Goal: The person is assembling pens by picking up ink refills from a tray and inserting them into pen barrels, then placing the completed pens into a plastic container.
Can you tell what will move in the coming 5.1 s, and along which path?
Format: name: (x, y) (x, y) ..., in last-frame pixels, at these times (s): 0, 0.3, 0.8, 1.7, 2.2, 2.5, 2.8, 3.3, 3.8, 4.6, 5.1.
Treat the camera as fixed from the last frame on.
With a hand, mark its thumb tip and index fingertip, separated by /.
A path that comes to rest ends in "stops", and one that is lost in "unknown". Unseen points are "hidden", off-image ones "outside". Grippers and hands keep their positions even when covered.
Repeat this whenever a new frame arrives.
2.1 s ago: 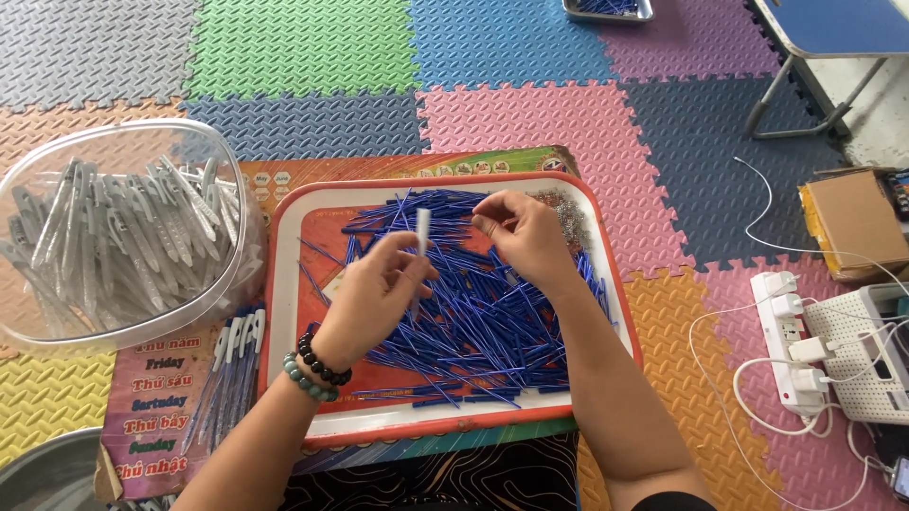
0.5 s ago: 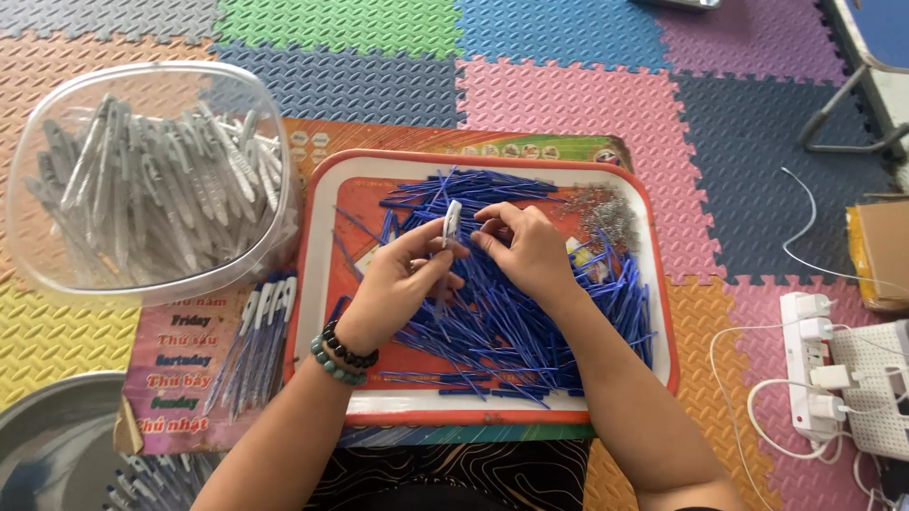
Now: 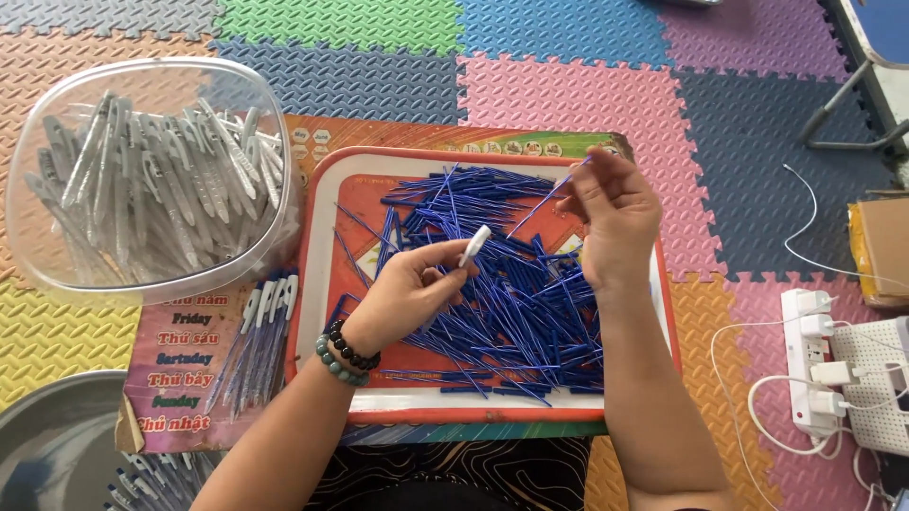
clear pen barrel with grey clip: (467, 257) (475, 261) (474, 257) (453, 240) (444, 247) (443, 243) (444, 244) (460, 248) (468, 254) stops
blue ink refill: (545, 200) (544, 198) (500, 224) hidden hidden hidden hidden hidden hidden hidden hidden
blue pen plunger: hidden hidden hidden hidden (468, 250) (476, 235) (479, 233) (523, 202) (500, 219) (495, 231) (490, 238)
left hand: (460, 273)/(470, 239) (464, 281)/(476, 244) (463, 278)/(476, 239) (448, 258)/(453, 219) (458, 259)/(462, 248) (461, 251)/(465, 245) (462, 250)/(467, 245) (447, 244)/(468, 235) (455, 253)/(473, 238) (455, 261)/(472, 240) (455, 260)/(475, 244)
right hand: (579, 171)/(592, 157) (582, 169)/(596, 156) (507, 208)/(516, 196) (514, 248)/(517, 240) (476, 262)/(475, 247) (479, 249)/(480, 231) (477, 245)/(482, 220) (532, 197)/(543, 182) (509, 212)/(513, 197) (507, 223)/(503, 216) (496, 240)/(493, 232)

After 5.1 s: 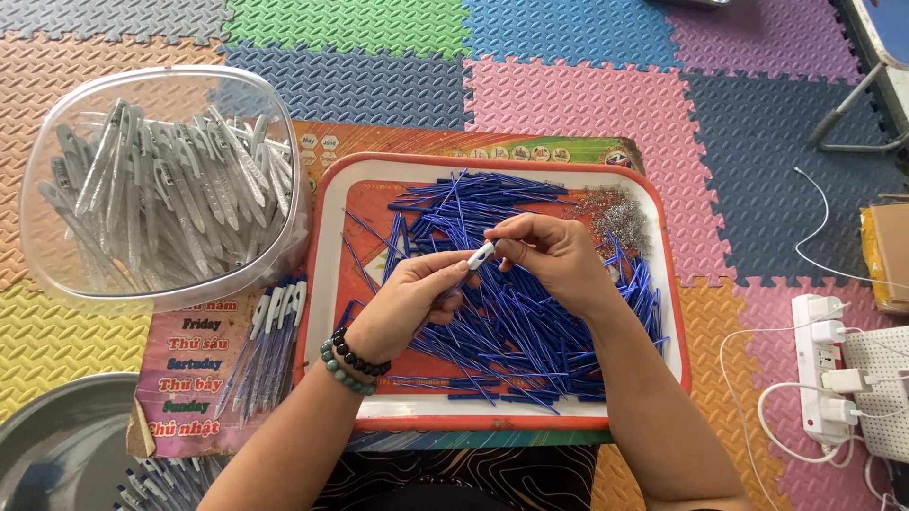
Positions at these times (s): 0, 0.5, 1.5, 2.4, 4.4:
clear pen barrel with grey clip: (476, 261) (472, 260) (306, 277) hidden hidden
bunch of assembled pens: (267, 348) (267, 348) hidden (267, 330) (152, 502)
left hand: (457, 265)/(478, 248) (453, 264)/(473, 248) (316, 294)/(313, 271) (282, 381)/(231, 309) unknown
right hand: (499, 245)/(495, 236) (497, 237)/(489, 237) (529, 213)/(534, 211) (517, 241)/(519, 239) (575, 203)/(570, 195)

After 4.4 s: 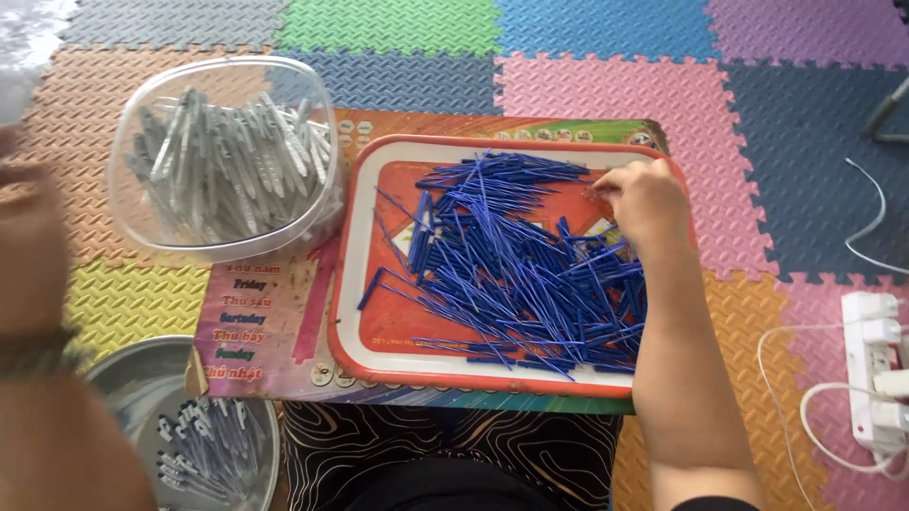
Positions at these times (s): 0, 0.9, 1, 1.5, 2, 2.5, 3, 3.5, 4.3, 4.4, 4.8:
clear pen barrel with grey clip: hidden (269, 128) (247, 108) (502, 249) (500, 262) (499, 262) (479, 243) (477, 254) (504, 279) stops
blue ink refill: hidden hidden hidden hidden hidden hidden hidden hidden (559, 183) (559, 184) (541, 199)
right hand: (608, 197)/(602, 189) (578, 192)/(578, 183) (565, 199)/(565, 189) (545, 183)/(551, 175) (538, 192)/(543, 188) (523, 209)/(526, 206) (527, 244)/(520, 231) (543, 214)/(537, 171) (561, 178)/(598, 123) (561, 178)/(595, 126) (546, 198)/(569, 150)

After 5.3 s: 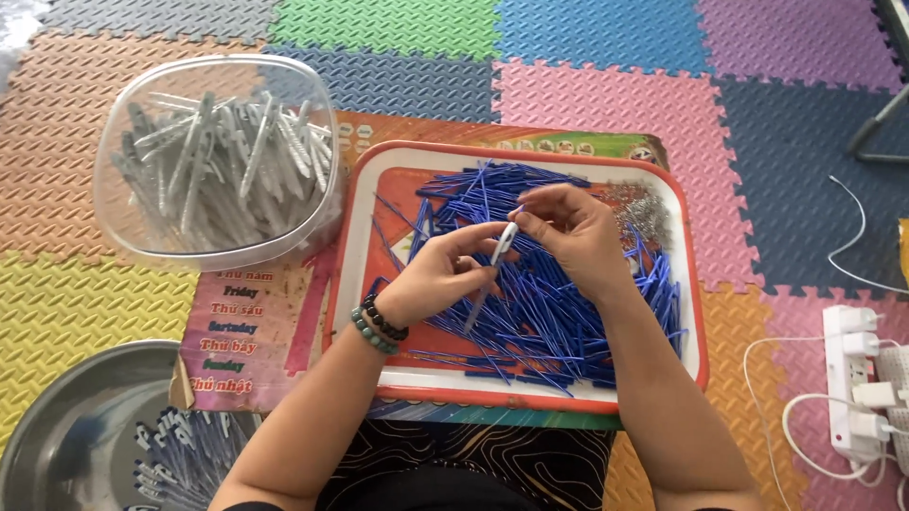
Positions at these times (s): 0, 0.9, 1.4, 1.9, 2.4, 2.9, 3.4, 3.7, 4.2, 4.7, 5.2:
clear pen barrel with grey clip: (491, 273) (475, 261) (487, 274) (493, 277) (494, 277) (492, 275) (492, 272) (492, 272) (495, 263) (494, 257) (498, 252)
blue pen plunger: hidden (533, 234) (532, 211) (532, 221) (532, 223) (536, 218) (534, 221) (533, 223) (537, 222) stops
left hand: (488, 273)/(507, 223) (473, 257)/(481, 208) (485, 274)/(501, 228) (489, 281)/(510, 235) (490, 279)/(512, 238) (490, 278)/(512, 238) (490, 276)/(510, 238) (490, 277)/(511, 240) (484, 271)/(508, 236) (487, 265)/(507, 230) (488, 262)/(507, 228)
right hand: (517, 219)/(524, 193) (539, 239)/(538, 227) (549, 193)/(548, 187) (545, 202)/(544, 196) (544, 203)/(542, 192) (547, 205)/(540, 193) (548, 200)/(549, 201) (546, 205)/(540, 196) (555, 204)/(553, 194) (555, 200)/(557, 200) (563, 192)/(564, 195)

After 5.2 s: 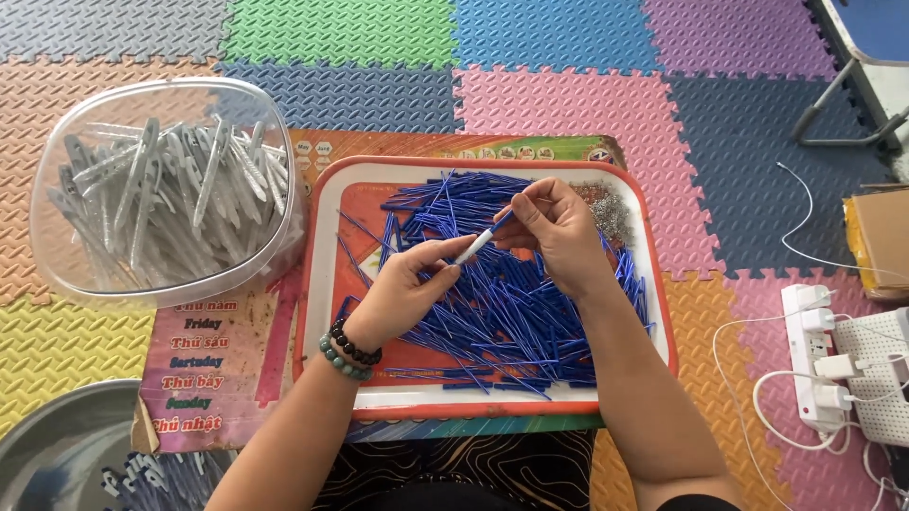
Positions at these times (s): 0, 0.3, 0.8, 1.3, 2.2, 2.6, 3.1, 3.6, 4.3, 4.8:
clear pen barrel with grey clip: (463, 258) (461, 258) (462, 251) (461, 253) (457, 258) (457, 256) (454, 255) (443, 244) (270, 315) (279, 327)
blue pen plunger: (501, 221) (497, 223) (497, 217) (496, 219) (495, 228) (491, 227) (484, 228) hidden hidden hidden
left hand: (454, 269)/(470, 234) (453, 267)/(468, 233) (451, 264)/(467, 231) (450, 266)/(464, 234) (448, 272)/(462, 238) (445, 270)/(461, 238) (445, 268)/(457, 237) (439, 258)/(446, 218) (272, 326)/(266, 295) (308, 291)/(299, 269)
right hand: (521, 195)/(523, 198) (513, 203)/(514, 199) (514, 201)/(511, 195) (512, 201)/(509, 198) (512, 211)/(510, 207) (499, 221)/(495, 214) (489, 222)/(482, 221) (536, 200)/(538, 199) (545, 231)/(553, 230) (544, 210)/(550, 212)

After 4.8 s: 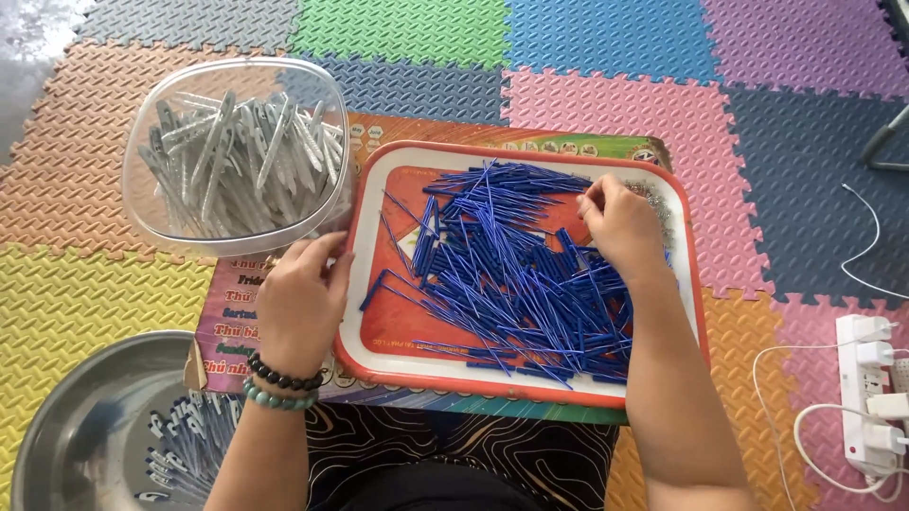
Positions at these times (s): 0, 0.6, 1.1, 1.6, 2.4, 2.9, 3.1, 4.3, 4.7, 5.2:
clear pen barrel with grey clip: hidden hidden (498, 173) (525, 231) (501, 220) (519, 242) (522, 241) (521, 236) (520, 236) (494, 214)
blue ink refill: hidden hidden hidden hidden hidden (590, 186) (583, 189) (552, 200) hidden hidden
left hand: (349, 257)/(343, 236) (279, 158)/(264, 140) (488, 209)/(495, 176) (514, 254)/(526, 213) (499, 240)/(502, 201) (509, 264)/(525, 223) (511, 264)/(527, 224) (508, 259)/(523, 219) (508, 259)/(523, 219) (492, 232)/(498, 196)
right hand: (581, 204)/(587, 207) (564, 202)/(562, 194) (565, 185)/(570, 176) (553, 187)/(565, 179) (579, 253)/(582, 250) (653, 152)/(652, 147) (632, 156)/(632, 152) (555, 198)/(555, 195) (552, 196)/(548, 200) (593, 256)/(592, 244)

